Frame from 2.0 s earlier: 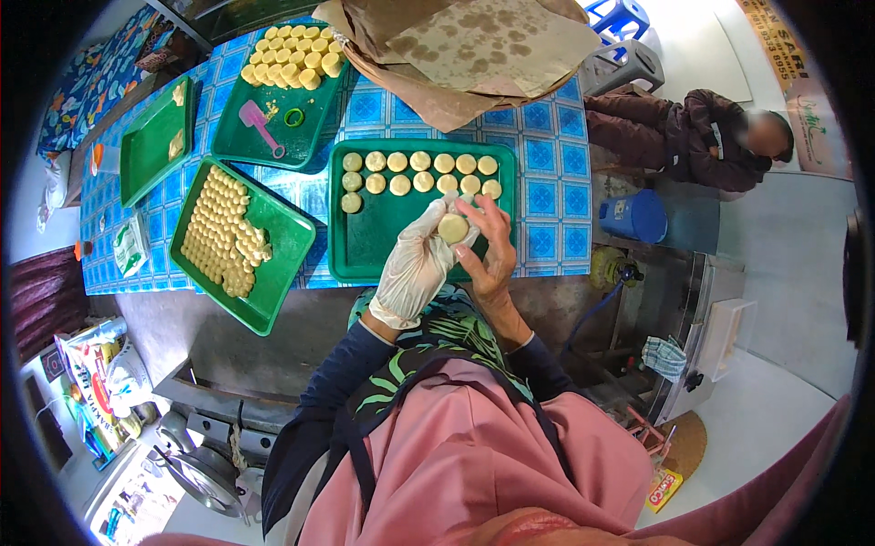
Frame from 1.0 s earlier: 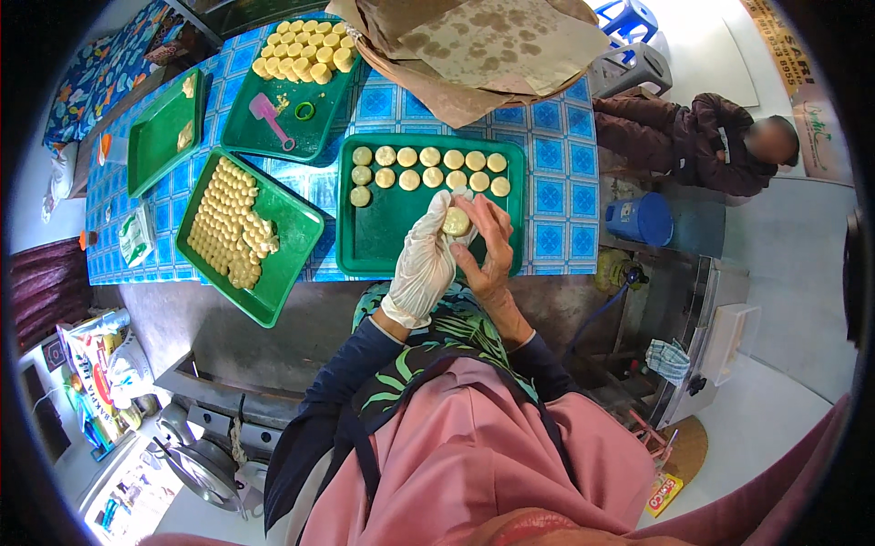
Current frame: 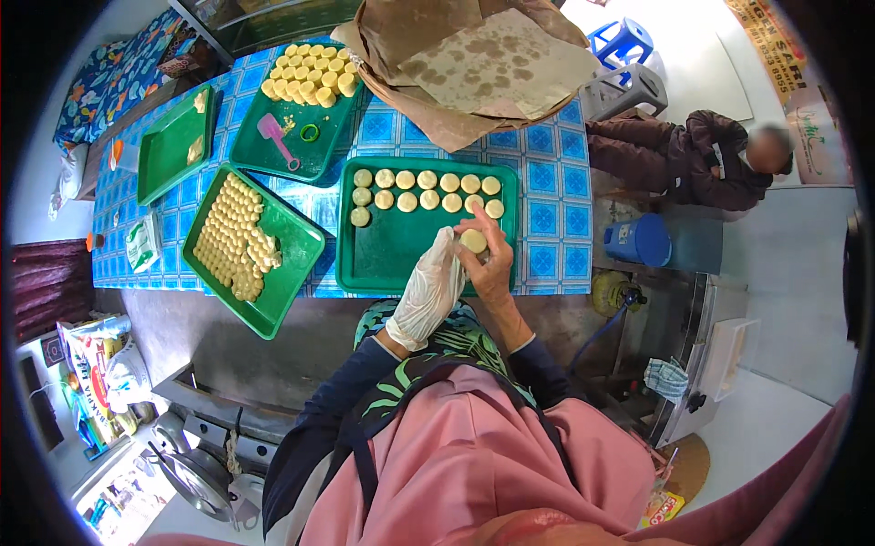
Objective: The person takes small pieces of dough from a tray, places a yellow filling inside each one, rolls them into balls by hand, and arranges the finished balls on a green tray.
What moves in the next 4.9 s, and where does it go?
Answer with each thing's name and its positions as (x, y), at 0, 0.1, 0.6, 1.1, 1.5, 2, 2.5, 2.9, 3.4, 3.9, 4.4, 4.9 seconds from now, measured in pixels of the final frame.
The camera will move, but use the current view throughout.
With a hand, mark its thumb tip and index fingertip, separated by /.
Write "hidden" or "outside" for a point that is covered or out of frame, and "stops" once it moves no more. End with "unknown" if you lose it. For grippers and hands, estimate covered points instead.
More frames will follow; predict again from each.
round pale yellow dough ball: (473, 242) (475, 242) (472, 259) (412, 263) (370, 256) (374, 268) (362, 261) (360, 258) (357, 260) (356, 269) (361, 268) (366, 257)
left hand: (442, 232)/(473, 232) (443, 232)/(475, 236) (436, 235)/(464, 230) (396, 247)/(416, 237) (355, 250)/(371, 234) (363, 261)/(372, 264) (356, 262)/(364, 255) (354, 259)/(362, 248) (346, 249)/(357, 253) (344, 265)/(360, 254) (344, 264)/(362, 249) (346, 257)/(368, 241)
right hand: (459, 248)/(473, 205) (461, 247)/(474, 204) (463, 269)/(459, 216) (398, 271)/(412, 219) (375, 261)/(376, 250) (383, 265)/(388, 255) (371, 259)/(379, 247) (373, 257)/(377, 246) (364, 263)/(364, 243) (363, 269)/(363, 254) (379, 265)/(378, 252) (374, 270)/(375, 255)

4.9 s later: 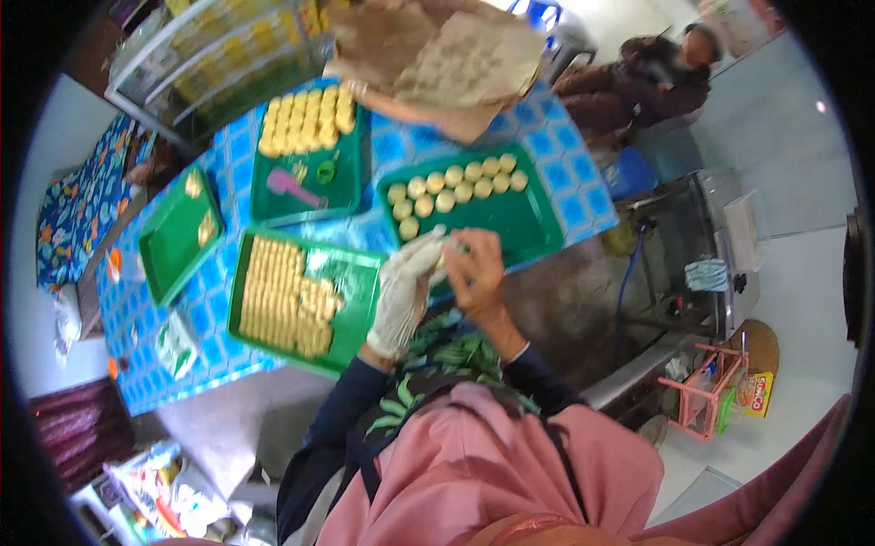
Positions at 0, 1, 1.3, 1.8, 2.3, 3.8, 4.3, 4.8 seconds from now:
round pale yellow dough ball: (442, 251) (428, 268) (415, 274) (420, 271) (422, 261) (415, 235) (392, 238) (403, 234)
left hand: (429, 252)/(440, 235) (419, 255)/(433, 249) (422, 283)/(431, 265) (414, 270)/(424, 256) (408, 243)/(425, 241) (391, 228)/(419, 214) (380, 237)/(387, 218) (388, 228)/(402, 208)
right hand: (450, 263)/(447, 248) (452, 235)/(452, 224) (411, 268)/(409, 256) (437, 256)/(440, 237) (442, 239)/(442, 225) (408, 254)/(425, 214) (659, 221)/(699, 185) (406, 240)/(407, 232)

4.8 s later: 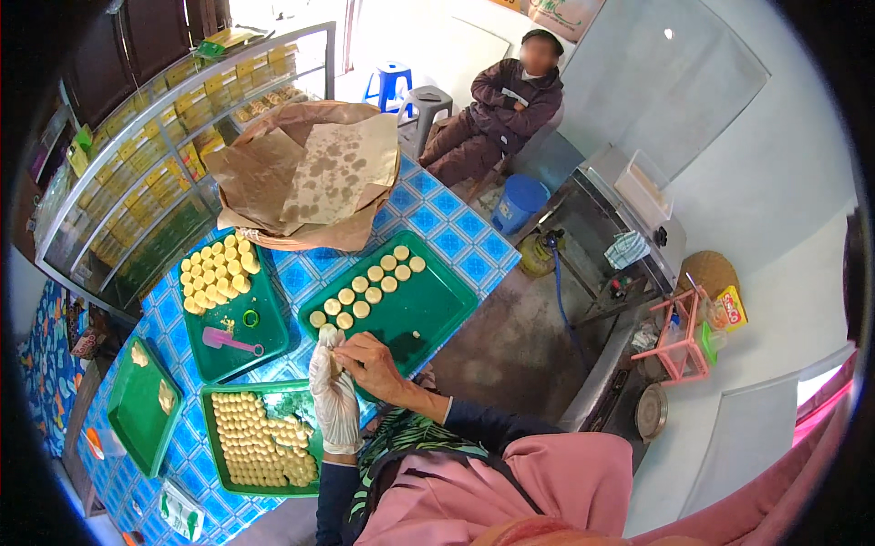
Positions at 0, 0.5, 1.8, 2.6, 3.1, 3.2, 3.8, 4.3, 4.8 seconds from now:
round pale yellow dough ball: (335, 355) (344, 368) (491, 144) (437, 340) (426, 348) (423, 350) (437, 341) (429, 348) (409, 348)
left hand: (319, 356)/(324, 333) (325, 359)/(333, 340) (230, 428)/(237, 390) (387, 366)/(397, 357) (394, 359)/(407, 358) (400, 352)/(413, 350) (427, 333)/(435, 333) (418, 342)/(423, 339) (400, 340)/(412, 340)
right hand: (339, 358)/(338, 351) (348, 361)/(344, 358) (517, 141)/(504, 116) (433, 325)/(425, 337) (430, 335)/(419, 341) (426, 339)/(417, 344) (433, 330)/(427, 334) (425, 337)/(419, 339) (406, 339)/(401, 341)

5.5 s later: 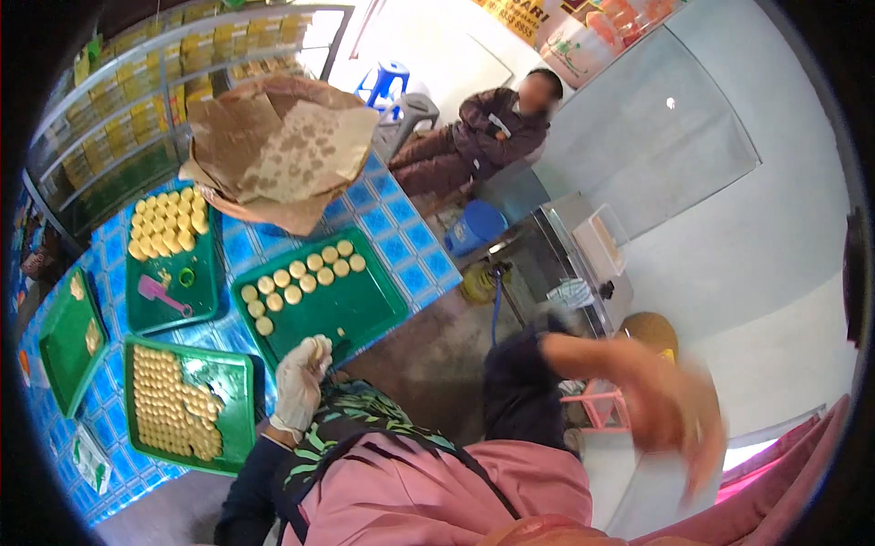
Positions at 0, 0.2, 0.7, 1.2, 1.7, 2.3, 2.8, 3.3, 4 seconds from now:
round pale yellow dough ball: (316, 351) (315, 346) (326, 332) (339, 319) (339, 317) (345, 321) (347, 326) (332, 308) (335, 336)
left hand: (308, 343)/(317, 342) (305, 339)/(313, 336) (316, 324)/(326, 323) (329, 310)/(340, 311) (330, 306)/(337, 306) (336, 309)/(346, 313) (337, 317)/(347, 315) (318, 304)/(333, 293) (323, 326)/(336, 317)
right hand: (621, 270)/(594, 265) (703, 329)/(687, 324) (727, 430)/(719, 428) (710, 382)/(704, 380) (650, 310)/(645, 309) (666, 350)/(662, 347) (673, 293)/(669, 283) (340, 323)/(341, 302) (304, 131)/(327, 93)

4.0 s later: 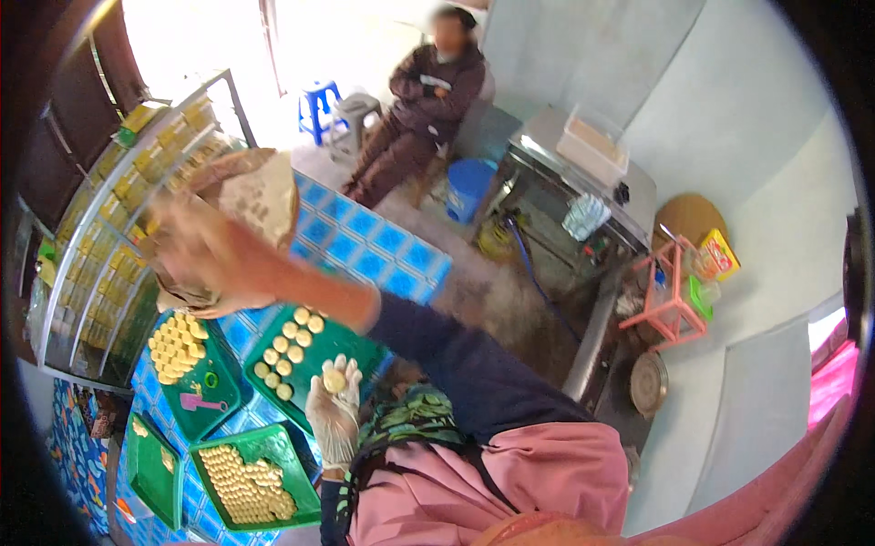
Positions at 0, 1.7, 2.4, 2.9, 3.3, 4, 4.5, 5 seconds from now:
round pale yellow dough ball: (334, 381) (322, 367) (356, 350) (312, 373) (302, 374) hidden hidden (284, 385)
round pale yellow dough ball: (271, 356) (271, 356) (271, 356) (271, 356) (271, 356) (271, 356) (270, 357) (245, 382)
left hand: (317, 379)/(328, 364) (309, 371)/(313, 354) (264, 420)/(278, 399) (214, 506)/(212, 482) (219, 513)/(216, 490) (217, 489)/(217, 467) (231, 487)/(231, 465) (236, 434)/(245, 413)
right hand: (175, 259)/(177, 213) (329, 379)/(313, 361) (350, 341)/(349, 339) (313, 373)/(309, 363) (307, 368)/(305, 359) (278, 366)/(280, 344) (277, 352)/(281, 343) (262, 386)/(260, 382)

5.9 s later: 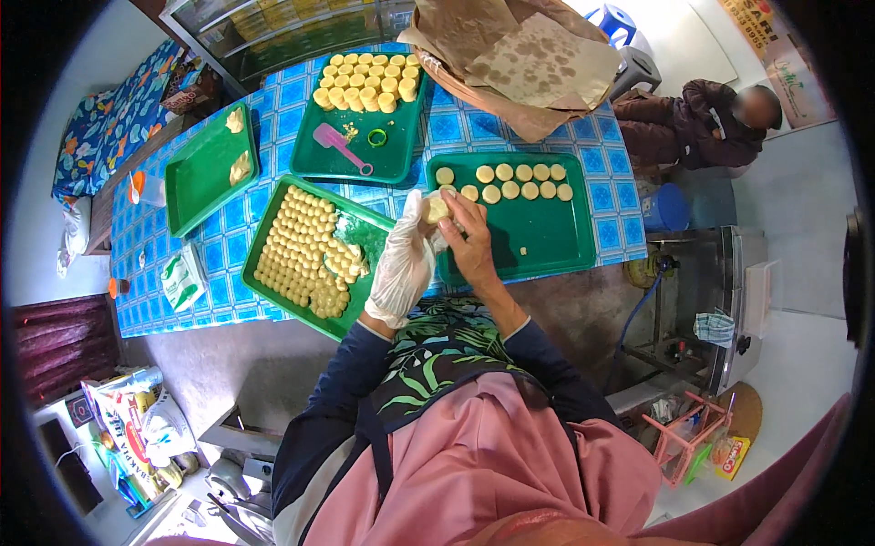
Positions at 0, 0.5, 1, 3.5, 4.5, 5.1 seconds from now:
round pale yellow dough ball: (436, 209) (442, 229) (440, 219) (489, 201) (497, 227) (528, 220)
left hand: (416, 213)/(432, 197) (432, 222)/(445, 206) (428, 217)/(440, 200) (459, 184)/(479, 177) (473, 209)/(484, 201) (500, 202)/(512, 196)
right hand: (439, 222)/(445, 190) (455, 218)/(443, 209) (462, 227)/(447, 203) unknown

